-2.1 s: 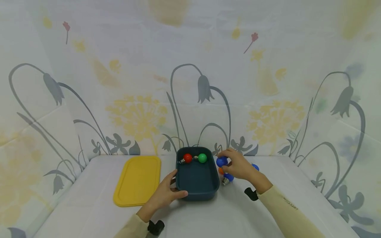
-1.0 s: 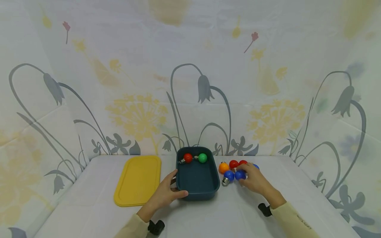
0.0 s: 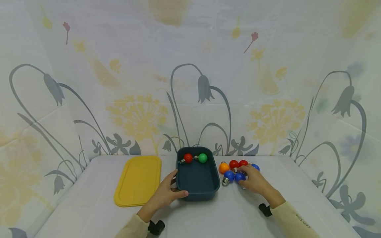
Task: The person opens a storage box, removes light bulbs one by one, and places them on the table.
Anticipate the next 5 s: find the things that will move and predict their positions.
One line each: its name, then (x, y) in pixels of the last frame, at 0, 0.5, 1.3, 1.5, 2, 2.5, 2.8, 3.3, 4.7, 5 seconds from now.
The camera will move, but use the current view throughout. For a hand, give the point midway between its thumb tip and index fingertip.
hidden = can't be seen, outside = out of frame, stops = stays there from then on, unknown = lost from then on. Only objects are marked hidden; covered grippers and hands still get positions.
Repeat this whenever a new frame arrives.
right hand: (238, 176) (238, 174) (226, 161) (220, 159) (207, 154) (195, 152) (190, 151) (186, 153) (187, 163) (187, 164)

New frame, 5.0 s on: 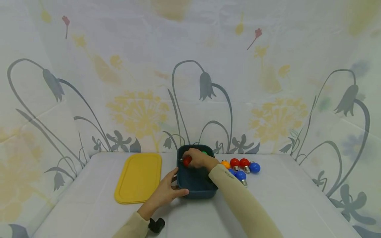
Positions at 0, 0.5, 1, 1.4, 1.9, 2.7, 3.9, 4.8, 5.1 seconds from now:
red light bulb: (187, 161) (187, 161) (191, 157) (202, 155) (221, 161) (251, 172) (254, 180) stops
right hand: (187, 162) (188, 161) (191, 157) (202, 155) (220, 161) (250, 173) (252, 179) stops

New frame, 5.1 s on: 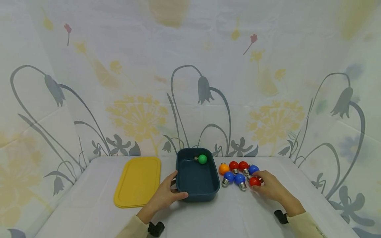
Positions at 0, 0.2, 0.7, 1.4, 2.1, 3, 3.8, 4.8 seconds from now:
green light bulb: (202, 159) (202, 159) (202, 159) (202, 159) (202, 159) (201, 158) (199, 162) (197, 166)
right hand: (253, 181) (254, 179) (250, 167) (221, 158) (205, 157) (200, 160) (198, 164) (196, 169)

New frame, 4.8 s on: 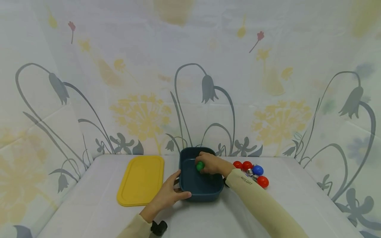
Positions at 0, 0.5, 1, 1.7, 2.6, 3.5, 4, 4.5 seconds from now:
green light bulb: (200, 166) (204, 162) (213, 163) (245, 170) (256, 181) (256, 184) stops
right hand: (199, 168) (202, 165) (211, 164) (242, 170) (254, 181) stops

